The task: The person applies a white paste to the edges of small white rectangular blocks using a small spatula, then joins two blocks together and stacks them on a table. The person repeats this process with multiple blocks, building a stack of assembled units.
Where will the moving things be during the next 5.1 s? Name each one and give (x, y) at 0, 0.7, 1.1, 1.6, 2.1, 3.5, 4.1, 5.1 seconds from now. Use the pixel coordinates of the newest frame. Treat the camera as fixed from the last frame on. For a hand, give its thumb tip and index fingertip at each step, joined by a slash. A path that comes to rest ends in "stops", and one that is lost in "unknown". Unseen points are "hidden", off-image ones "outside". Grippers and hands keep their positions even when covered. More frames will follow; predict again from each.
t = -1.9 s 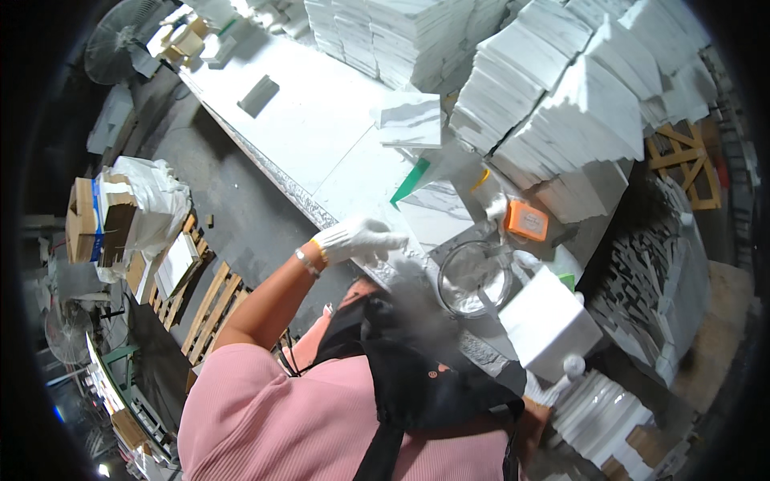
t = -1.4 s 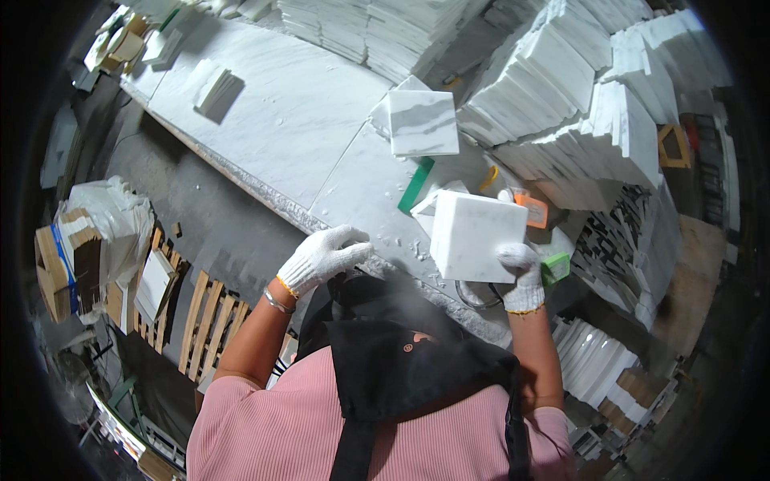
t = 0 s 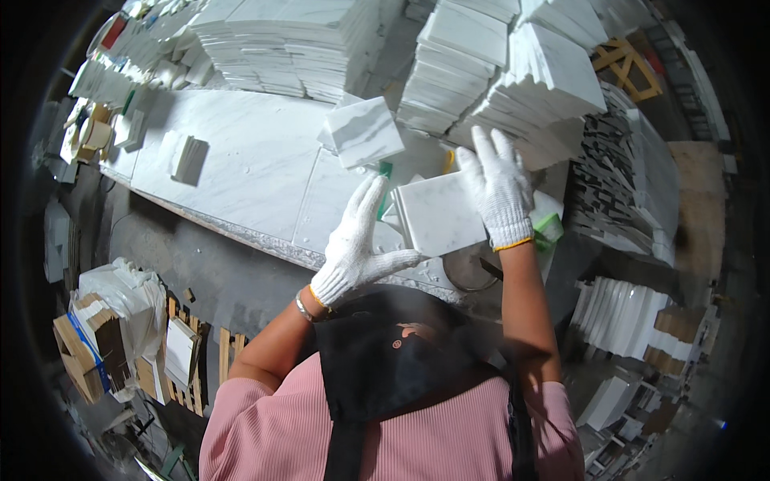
single white marble tile: hidden hidden (413, 241) (386, 247) (386, 251) (308, 292) (278, 297) (304, 289)
left hand: (412, 259)/(378, 176) (394, 246)/(365, 188) (331, 203)/(400, 206) (340, 233)/(366, 230) (337, 246)/(371, 228) (293, 295)/(300, 265) (265, 306)/(276, 274) (284, 295)/(306, 255)
right hand: (461, 155)/(481, 128) (456, 240)/(435, 172) (440, 276)/(407, 194) (418, 266)/(423, 171) (427, 247)/(431, 202) (315, 240)/(311, 219) (290, 276)/(284, 263) (314, 270)/(308, 256)

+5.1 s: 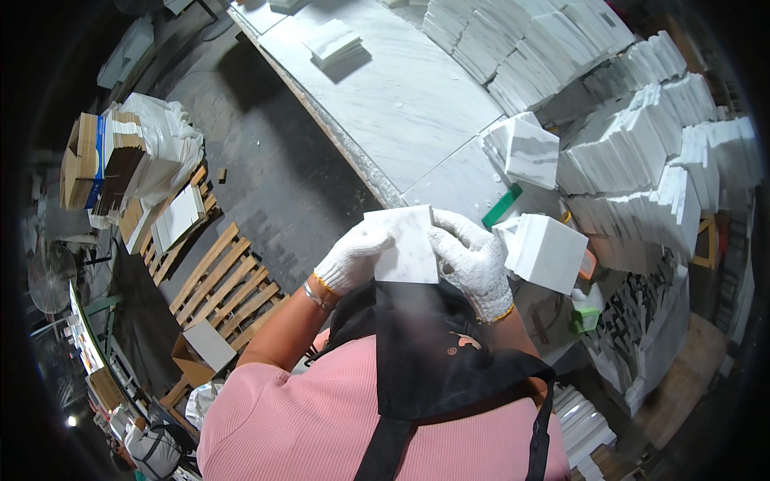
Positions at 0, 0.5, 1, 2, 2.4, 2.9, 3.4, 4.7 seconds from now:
single white marble tile: (403, 244) (447, 293) (496, 333) (498, 322) stops
small metal spatula: hidden hidden (535, 319) (541, 305) (538, 311) (552, 323) (554, 327) (542, 316)
left hand: (390, 238)/(415, 215) (440, 295)/(446, 271) (503, 335)/(506, 314) (504, 323)/(511, 306) (499, 319)/(506, 303) (505, 321)/(506, 304) (501, 316)/(503, 303) (498, 322)/(504, 309)
right hand: (432, 234)/(426, 218) (551, 330)/(552, 322) (540, 336)/(552, 326) (544, 314)/(546, 304) (543, 318)/(543, 307) (558, 334)/(559, 322) (558, 338)/(562, 325) (546, 323)/(546, 312)

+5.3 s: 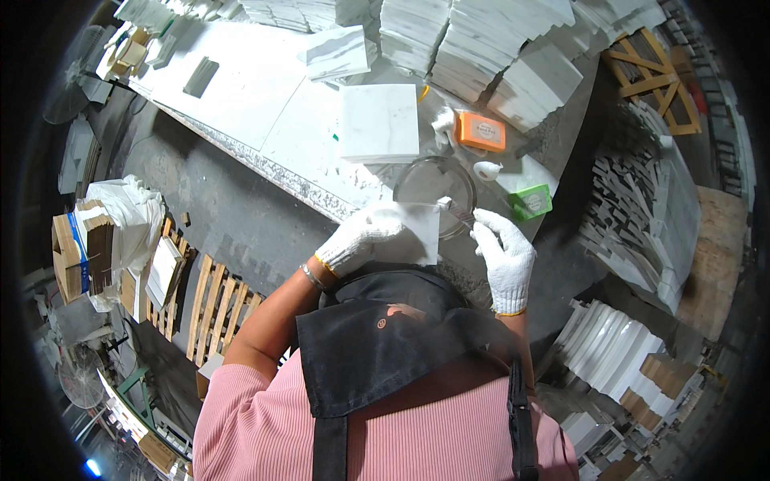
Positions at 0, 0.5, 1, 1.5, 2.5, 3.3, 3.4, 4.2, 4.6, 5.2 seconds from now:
single white marble tile: (404, 233) (405, 233) (401, 232) (403, 221) (410, 217) stops
small metal spatula: (461, 215) (464, 220) (468, 220) (502, 181) hidden hidden hidden hidden hidden hidden
small white glue bottle: (486, 171) (486, 171) (486, 171) (486, 171) (497, 195) (488, 207) (488, 207) (487, 206) (489, 205) (520, 179)
left hand: (394, 228)/(403, 213) (395, 229)/(401, 214) (393, 229)/(401, 212) (396, 222)/(408, 200) (403, 217)/(422, 194) (402, 216)/(420, 197) (401, 215)/(421, 198) (403, 215)/(421, 198) (403, 214)/(420, 198) (400, 215)/(410, 198)
right hand: (479, 228)/(479, 214) (482, 231)/(481, 216) (485, 231)/(482, 219) (492, 189)/(505, 173) (495, 206)/(495, 186) (486, 216)/(485, 200) (485, 217)/(484, 200) (486, 216)/(484, 200) (491, 213)/(488, 197) (514, 184)/(522, 171)

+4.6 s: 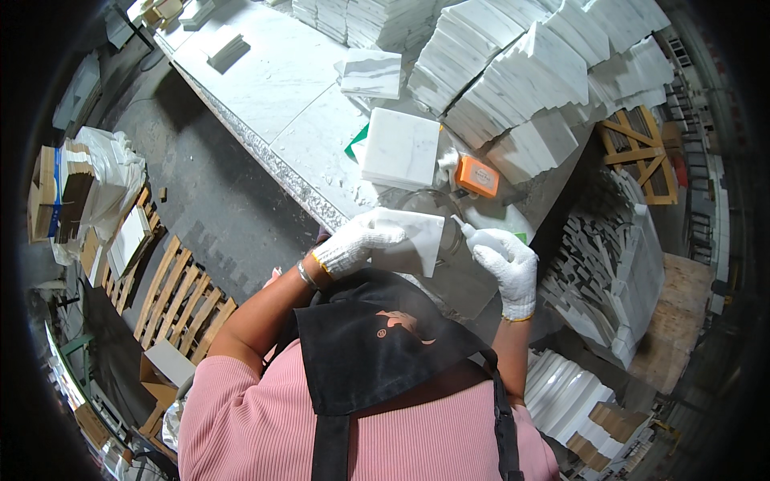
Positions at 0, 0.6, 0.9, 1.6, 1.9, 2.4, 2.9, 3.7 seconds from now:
single white marble tile: (407, 242) (402, 239) (404, 240) (392, 234) (388, 234) (394, 238) (400, 243) (401, 242)
small metal spatula: hidden hidden hidden (451, 254) (449, 242) (449, 233) (455, 235) (457, 234)
small white glue bottle: (479, 242) (504, 224) (496, 221) (484, 214) stops
left hand: (403, 236)/(416, 225) (396, 236)/(405, 223) (399, 236)/(407, 226) (381, 227)/(392, 221) (377, 230)/(383, 225) (385, 234)/(386, 228) (393, 235)/(394, 236) (393, 237)/(398, 230)
right hand: (479, 249)/(478, 235) (498, 228)/(506, 218) (479, 223)/(491, 213) (456, 256)/(465, 247) (460, 252)/(461, 243) (460, 242)/(459, 233) (473, 252)/(472, 240) (472, 251)/(475, 240)

